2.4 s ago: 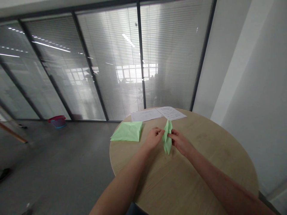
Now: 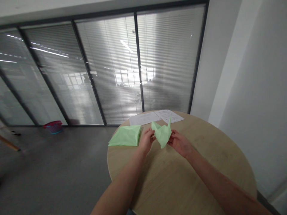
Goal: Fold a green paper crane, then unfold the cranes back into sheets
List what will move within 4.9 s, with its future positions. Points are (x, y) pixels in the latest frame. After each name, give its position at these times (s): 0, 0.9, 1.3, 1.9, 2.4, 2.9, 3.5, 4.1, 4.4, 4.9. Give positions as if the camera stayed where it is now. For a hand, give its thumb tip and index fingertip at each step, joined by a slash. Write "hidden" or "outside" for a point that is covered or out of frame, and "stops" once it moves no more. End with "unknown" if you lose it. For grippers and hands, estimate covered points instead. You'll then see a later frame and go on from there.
green origami paper sheet: (162, 134) (162, 130) (160, 131) (161, 140) (165, 138) (164, 134) (163, 131) (165, 132) (170, 130) (171, 131)
left hand: (155, 131)/(153, 132) (156, 129)/(156, 127) (153, 127)/(152, 126) (153, 133)/(155, 129) (156, 133)/(157, 133) (156, 129)/(156, 133) (152, 127)/(151, 130) (151, 127)/(154, 126) (155, 129)/(152, 126) (160, 132)/(159, 129)
right hand: (171, 135)/(170, 133) (170, 134)/(172, 130) (170, 134)/(173, 127) (169, 132)/(163, 139) (169, 135)/(165, 137) (174, 132)/(170, 130) (174, 132)/(172, 129) (175, 129)/(174, 127) (177, 126)/(178, 124) (168, 130)/(168, 130)

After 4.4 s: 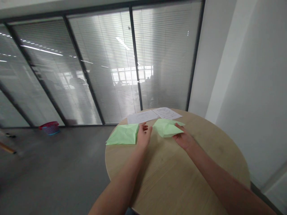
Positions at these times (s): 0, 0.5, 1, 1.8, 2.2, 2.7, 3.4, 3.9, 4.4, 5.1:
green origami paper sheet: (167, 128) (168, 128) (161, 132) (164, 134) (163, 142) (164, 146) (166, 144) (164, 141) (126, 127) (127, 133)
left hand: (152, 127)/(149, 124) (157, 130)/(156, 127) (149, 127)/(150, 128) unknown
right hand: (174, 123)/(175, 121) (166, 127)/(166, 128) (169, 127)/(169, 128) (172, 127)/(173, 125) (172, 135)/(173, 128) (165, 141)/(165, 135) (173, 138)/(177, 133) (174, 136)/(177, 131) (170, 138)/(172, 131) (170, 139)/(172, 133)

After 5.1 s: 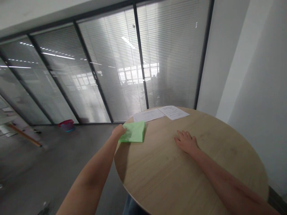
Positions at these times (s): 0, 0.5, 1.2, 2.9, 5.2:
green origami paper sheet: (133, 131) (158, 139) (168, 146) (136, 136) (129, 136)
stack of green paper sheets: (133, 134) (157, 142) (168, 148) (135, 138) (129, 137)
left hand: (126, 129)/(122, 128) (147, 137)/(146, 136) (163, 141)/(163, 137) (129, 143)/(133, 138) unknown
right hand: (176, 138)/(178, 132) (170, 134)/(168, 126) (169, 141)/(171, 134) unknown

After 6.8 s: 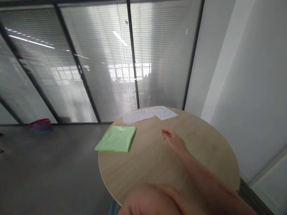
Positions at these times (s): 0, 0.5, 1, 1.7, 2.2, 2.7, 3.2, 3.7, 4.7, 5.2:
right hand: (162, 132)/(161, 131) (170, 127)/(163, 129) (174, 124)/(162, 126) unknown

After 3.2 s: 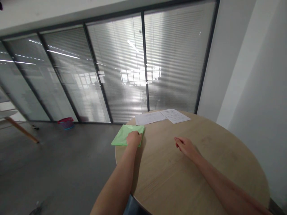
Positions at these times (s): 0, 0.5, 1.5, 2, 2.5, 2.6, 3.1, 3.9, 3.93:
left hand: (140, 134)/(138, 136) (145, 132)/(143, 134) (163, 141)/(162, 138) (163, 142)/(163, 138) (162, 141)/(163, 138) (160, 138)/(162, 135) (139, 134)/(137, 131) stops
right hand: (175, 138)/(178, 147) (175, 138)/(177, 145) (176, 141)/(175, 136) stops

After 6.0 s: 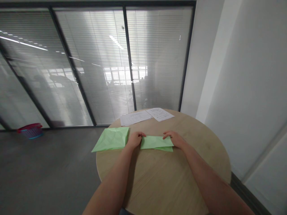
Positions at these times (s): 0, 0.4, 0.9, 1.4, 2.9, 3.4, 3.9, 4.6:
green origami paper sheet: (156, 142) (160, 142) (159, 142) (156, 144) (157, 141) (159, 135) (156, 133) (149, 147)
left hand: (143, 137)/(146, 137) (152, 143)/(155, 141) (151, 140)/(149, 133) (151, 136)/(151, 138) (148, 136)/(146, 140) (143, 126)/(144, 131) (147, 132)/(148, 133) (150, 137)/(149, 141)
right hand: (168, 140)/(163, 139) (170, 136)/(164, 133) (165, 139)/(166, 136) (161, 133)/(160, 135) (165, 130)/(166, 135) (169, 126)/(168, 132) (163, 133)/(162, 130) (161, 140)/(156, 137)

